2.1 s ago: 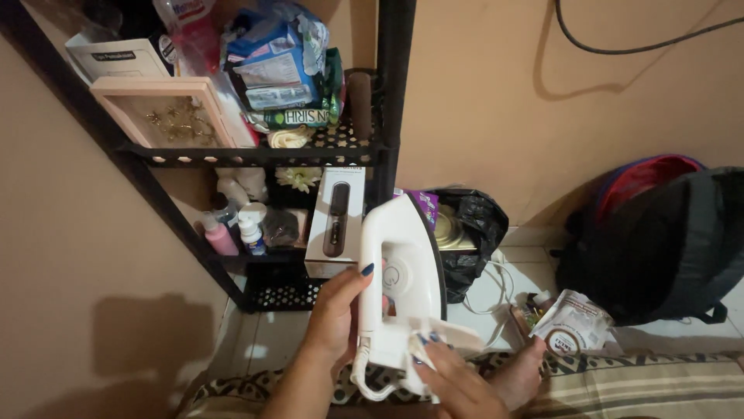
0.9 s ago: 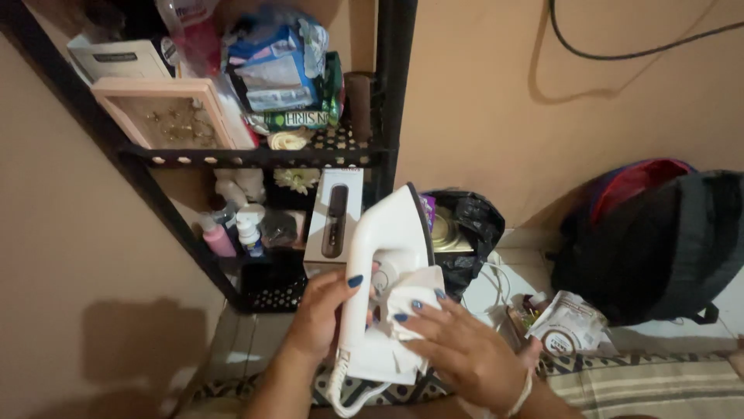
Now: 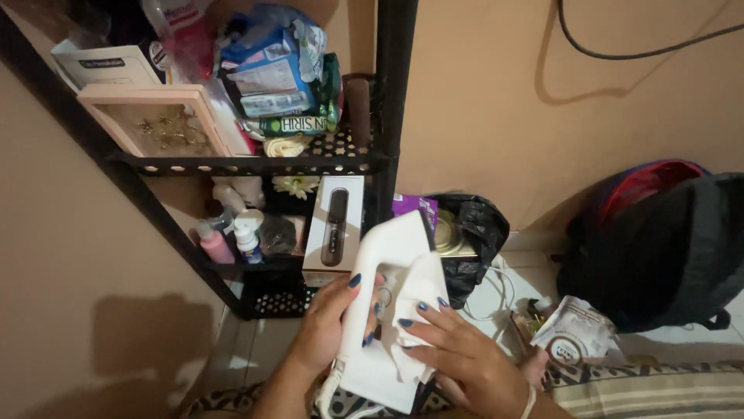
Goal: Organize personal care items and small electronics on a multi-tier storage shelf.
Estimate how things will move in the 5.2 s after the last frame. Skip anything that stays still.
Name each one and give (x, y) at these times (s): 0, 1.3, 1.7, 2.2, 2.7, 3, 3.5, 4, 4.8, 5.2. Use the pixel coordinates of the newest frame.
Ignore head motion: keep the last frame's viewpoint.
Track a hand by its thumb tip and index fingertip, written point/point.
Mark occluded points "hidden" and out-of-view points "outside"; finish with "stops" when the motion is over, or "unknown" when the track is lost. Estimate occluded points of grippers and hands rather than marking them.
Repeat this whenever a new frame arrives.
white clothes iron with cord: (386, 308) (364, 289) (366, 290) (365, 293) (376, 343) (365, 341) (363, 312) (402, 301) (399, 295) (394, 300)
white tissue wipe: (418, 308) (420, 276) (411, 249) (396, 283) (389, 317) (380, 310) (439, 304) (431, 305) (416, 307) (404, 311)
left hand: (355, 285)/(380, 282) (411, 347)/(399, 329) (404, 357)/(403, 327) (388, 371)/(404, 337) (376, 327)/(377, 322) (364, 317)/(361, 309) (360, 312)/(353, 306) (364, 290)/(345, 251) (393, 305)/(386, 281) (389, 310)/(387, 285)
right hand: (441, 371)/(411, 350) (458, 284)/(427, 259) (435, 289)/(406, 257) (428, 310)/(398, 273) (395, 322)/(368, 294) (394, 322)/(359, 298) (449, 325)/(461, 307) (433, 315)/(394, 315) (442, 340)/(418, 305) (415, 359)/(391, 318)

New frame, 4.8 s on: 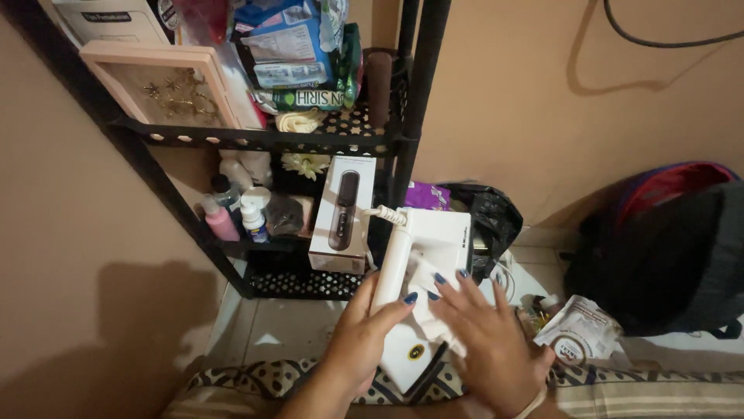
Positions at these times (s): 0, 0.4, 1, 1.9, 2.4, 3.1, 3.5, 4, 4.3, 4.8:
white clothes iron with cord: (416, 291) (411, 296) (425, 286) (434, 298) (432, 304) (430, 304) (427, 323) (426, 320) (425, 327) (428, 305)
white tissue wipe: (432, 305) (420, 308) (453, 286) (448, 316) (547, 228) (548, 219) (555, 221) (564, 224) (435, 223) (498, 209)
left hand: (410, 302)/(403, 276) (405, 306)/(404, 281) (414, 307)/(414, 281) (418, 316)/(423, 296) (408, 311)/(413, 295) (404, 321)/(412, 301) (419, 341)/(422, 319) (401, 329)/(405, 312) (406, 338)/(405, 313) (400, 326)/(400, 302)
right hand: (457, 340)/(435, 303) (428, 358)/(406, 314) (469, 322)/(452, 305) (470, 345)/(454, 333) (558, 259)/(547, 232) (554, 265)/(547, 232) (444, 332)/(434, 316) (575, 249)/(552, 223) (445, 294)/(421, 251) (525, 261)/(508, 230)

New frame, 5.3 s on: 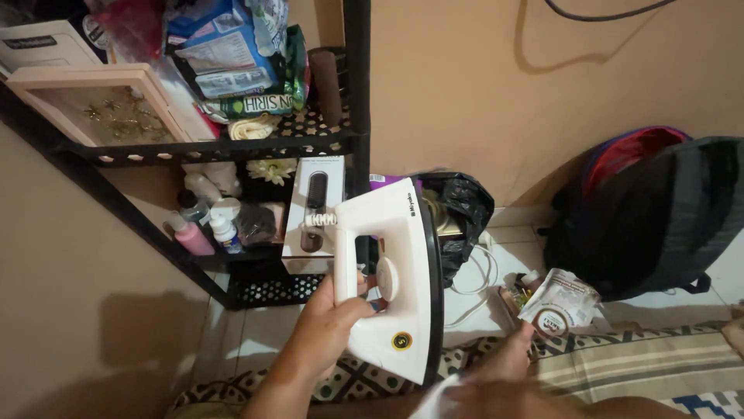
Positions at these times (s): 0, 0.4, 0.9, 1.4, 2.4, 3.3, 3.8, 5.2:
white clothes iron with cord: (389, 283) (372, 274) (365, 277) (382, 299) (393, 298) (381, 335) (367, 369) (371, 373)
white tissue wipe: (467, 220) (473, 234) (439, 228) hidden hidden hidden (440, 270) (440, 270)
left hand: (367, 304)/(369, 275) (343, 299)/(344, 276) (336, 301)/(340, 272) (355, 303)/(356, 287) (370, 299)/(358, 278) (372, 336)/(372, 288) (390, 318)/(387, 265) (371, 289)/(382, 300)

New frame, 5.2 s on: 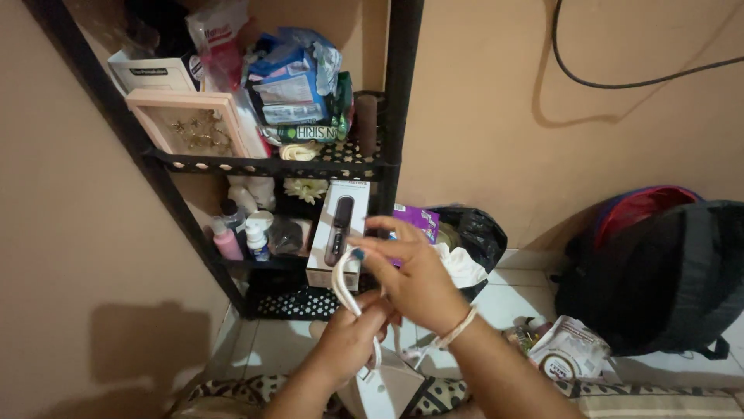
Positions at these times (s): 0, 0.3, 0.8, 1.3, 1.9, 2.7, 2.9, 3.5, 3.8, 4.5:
white clothes iron with cord: (378, 378) (356, 377) (340, 360) (342, 381) (335, 389) (340, 387) (336, 374) (334, 359) (340, 371) (374, 394)
left hand: (384, 302)/(394, 314) (332, 268)/(349, 287) (290, 247)/(303, 274) (292, 251)/(309, 270) (379, 320)/(380, 311) (339, 254)/(354, 275) (312, 231)/(330, 248) (252, 197)/(265, 231) (341, 241)/(346, 266) (390, 277)/(392, 296)
right hand: (368, 259)/(355, 246) (380, 334)/(363, 327) (399, 394)/(402, 358) (397, 400)/(390, 392) (410, 345)/(416, 333) (375, 291)/(355, 291) (364, 328)/(360, 334) unknown

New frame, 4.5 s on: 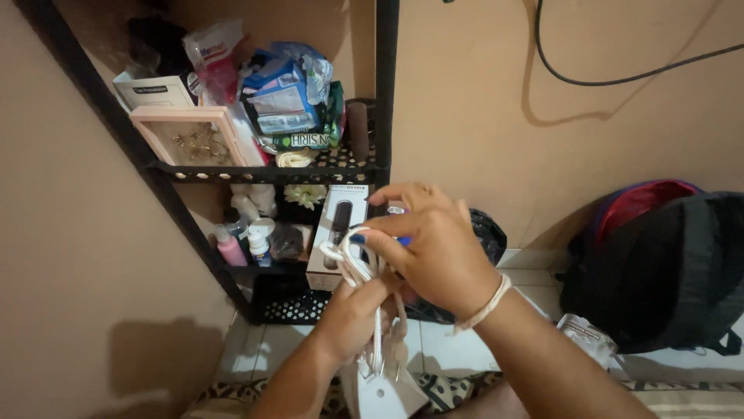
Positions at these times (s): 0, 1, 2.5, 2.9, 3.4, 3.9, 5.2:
white clothes iron with cord: (378, 386) (371, 357) (349, 288) (346, 283) (357, 298) (365, 328) (199, 338)
left hand: (391, 274)/(394, 292) (398, 237)/(394, 217) (373, 263)/(354, 264) (357, 259)/(341, 251) (377, 275)/(352, 271) (384, 297)/(377, 303) (179, 318)/(186, 310)
right hand: (368, 237)/(370, 234) (361, 267)/(363, 265) (381, 300)/(377, 295) (378, 300)/(373, 263) (380, 314)/(372, 316) (401, 286)/(371, 298) (170, 322)/(192, 296)

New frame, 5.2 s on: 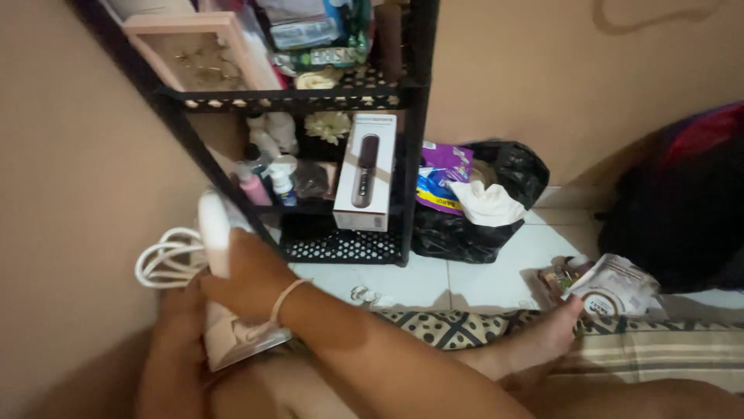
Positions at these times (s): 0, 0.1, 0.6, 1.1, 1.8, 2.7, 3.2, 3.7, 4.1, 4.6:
white clothes iron with cord: (232, 291) (236, 292) (287, 308) (339, 263) (343, 256) (346, 259) (343, 256) hidden hidden hidden
left hand: (209, 271)/(216, 262) (211, 270)/(217, 267) (284, 272)/(287, 289) (315, 272)/(306, 271) (357, 274)/(337, 260) (350, 264)/(326, 252) (363, 272)/(366, 277) (377, 248)/(376, 245) (347, 271)/(347, 269) (361, 217)/(372, 226)
right hand: (202, 278)/(222, 250) (204, 282)/(225, 259) (298, 264)/(294, 275) (342, 230)/(342, 227) (376, 259)/(378, 254) (357, 268)/(362, 261) (355, 283)/(362, 270) (363, 297)/(365, 282) (374, 290)/(365, 268) (397, 224)/(381, 235)

